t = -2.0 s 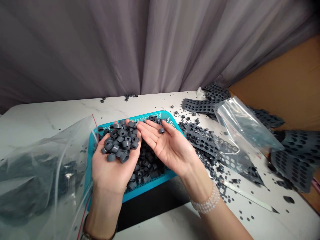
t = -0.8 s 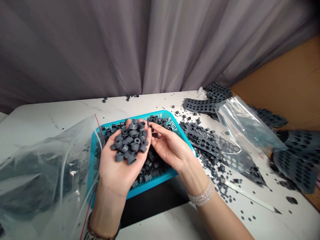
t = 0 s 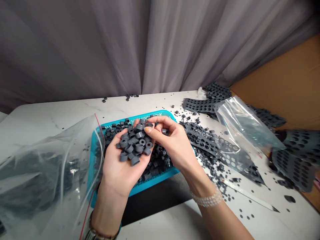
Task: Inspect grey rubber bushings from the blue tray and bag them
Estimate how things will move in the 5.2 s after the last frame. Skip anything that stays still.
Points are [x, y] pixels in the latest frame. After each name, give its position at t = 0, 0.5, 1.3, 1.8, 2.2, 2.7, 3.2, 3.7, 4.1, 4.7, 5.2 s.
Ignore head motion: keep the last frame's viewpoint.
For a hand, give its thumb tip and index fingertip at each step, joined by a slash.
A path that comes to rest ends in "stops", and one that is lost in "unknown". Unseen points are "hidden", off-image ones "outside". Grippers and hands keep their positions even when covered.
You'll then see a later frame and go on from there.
handful of grey rubber bushings: [135, 142] [130, 140] [117, 138] [120, 138] [122, 139] [121, 139] [130, 140] [134, 141] [131, 141] [128, 141] [128, 141]
small bunch of grey rubber bushings: [165, 131] [164, 134] [145, 138] [154, 140] [154, 137] [159, 134] [161, 141] [158, 144] [164, 128] [156, 143] [155, 143]
left hand: [129, 131]/[135, 118] [123, 130]/[130, 116] [107, 132]/[115, 115] [110, 132]/[117, 117] [112, 132]/[119, 116] [113, 132]/[120, 117] [122, 131]/[128, 117] [127, 132]/[133, 117] [125, 133]/[130, 119] [122, 132]/[127, 118] [119, 133]/[126, 120]
right hand: [149, 126]/[149, 122] [167, 119]/[168, 126] [144, 133]/[144, 137] [152, 124]/[148, 132] [139, 133]/[141, 134] [154, 126]/[155, 129] [154, 121]/[160, 134] [155, 122]/[158, 131] [162, 124]/[163, 128] [148, 127]/[147, 130] [148, 129]/[149, 131]

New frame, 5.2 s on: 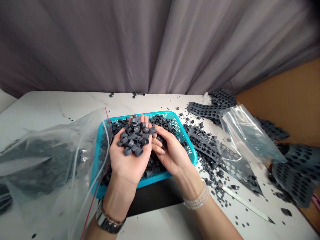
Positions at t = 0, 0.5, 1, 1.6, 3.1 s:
small bunch of grey rubber bushings: [162, 141] [160, 134] [166, 138] [154, 146] [160, 133]
left hand: [128, 128]/[134, 116] [125, 127]/[131, 115] [130, 126]/[137, 114] [120, 125]/[126, 113] [131, 128]/[136, 116]
right hand: [156, 127]/[157, 130] [159, 130]/[161, 129] [164, 130]/[165, 131] [146, 131]/[150, 134] [152, 128]/[153, 128]

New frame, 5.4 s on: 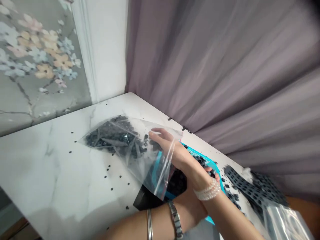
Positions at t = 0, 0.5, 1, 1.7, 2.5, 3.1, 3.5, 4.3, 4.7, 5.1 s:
handful of grey rubber bushings: [208, 173] [209, 176] [210, 178] [200, 170] [198, 169] [201, 172] [199, 169] [198, 168] [197, 168] [196, 167]
small bunch of grey rubber bushings: hidden hidden [229, 170] [235, 168] [236, 179] [226, 171] [240, 177] [220, 168] [222, 170] [220, 171]
right hand: [152, 131]/[150, 131] [217, 148]/[208, 145] [228, 168]/[218, 162] [235, 170]/[234, 163] [241, 170]/[235, 171] [232, 168]/[227, 172] [242, 173]/[240, 176] [225, 168]/[216, 166] [226, 168]/[218, 164] [222, 163]/[219, 166]

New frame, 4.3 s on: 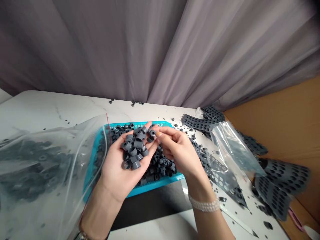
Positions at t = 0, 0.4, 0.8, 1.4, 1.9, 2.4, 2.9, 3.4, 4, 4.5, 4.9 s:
handful of grey rubber bushings: [135, 148] [135, 148] [133, 148] [133, 148] [132, 146] [131, 146] [128, 146] [135, 148] [141, 148] stops
small bunch of grey rubber bushings: [153, 135] [159, 133] [159, 135] [164, 136] [164, 143] [161, 140] [153, 144] hidden hidden hidden hidden
left hand: [135, 132]/[144, 122] [134, 133]/[142, 124] [132, 132]/[143, 123] [133, 132]/[141, 121] [132, 132]/[140, 122] [131, 131]/[140, 120] [124, 132]/[133, 121] [128, 136]/[136, 124] [122, 136]/[134, 120] [119, 136]/[131, 120] [117, 135]/[131, 122]
right hand: [156, 132]/[151, 134] [161, 129]/[154, 129] [160, 125]/[156, 131] [154, 134]/[149, 131] [164, 124]/[165, 136] [149, 134]/[149, 138] [159, 128]/[154, 134] [139, 144]/[144, 130] [158, 138]/[152, 128] [166, 138]/[154, 127] [166, 137]/[153, 126]

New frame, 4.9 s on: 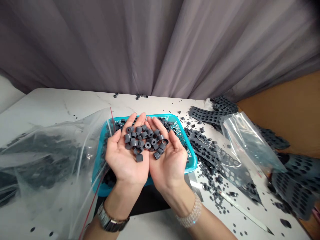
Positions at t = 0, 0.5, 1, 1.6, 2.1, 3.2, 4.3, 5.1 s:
left hand: [120, 128]/[135, 114] [120, 127]/[137, 113] [123, 128]/[137, 114] [127, 123]/[136, 111] [120, 123]/[136, 110] [138, 127]/[141, 114] [149, 141]/[148, 111] [149, 145]/[150, 109]
right hand: [172, 130]/[157, 118] [162, 129]/[157, 117] [135, 140]/[143, 117] [160, 127]/[154, 119] [163, 126]/[155, 119] [158, 130]/[158, 122] [148, 133]/[154, 120] [156, 127]/[155, 119]

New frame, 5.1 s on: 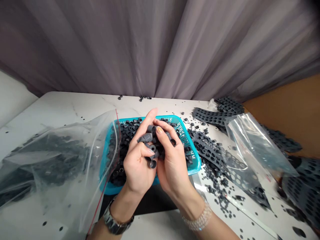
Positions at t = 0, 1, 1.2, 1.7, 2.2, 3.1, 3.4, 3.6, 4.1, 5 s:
left hand: [152, 146]/[154, 111] [158, 134]/[153, 110] [157, 136]/[154, 111] [159, 138]/[154, 111] [155, 134]/[157, 113] [149, 129]/[151, 122] [145, 128]/[147, 119] [143, 126]/[147, 118] [131, 130]/[149, 117] [146, 134]/[151, 128]
right hand: [160, 128]/[159, 121] [160, 130]/[163, 121] [161, 130]/[164, 121] [166, 128]/[166, 122] [157, 130]/[161, 119] [158, 133]/[160, 121] [163, 138]/[163, 121] [168, 138]/[166, 123] [178, 137]/[168, 125] [164, 148]/[157, 129]

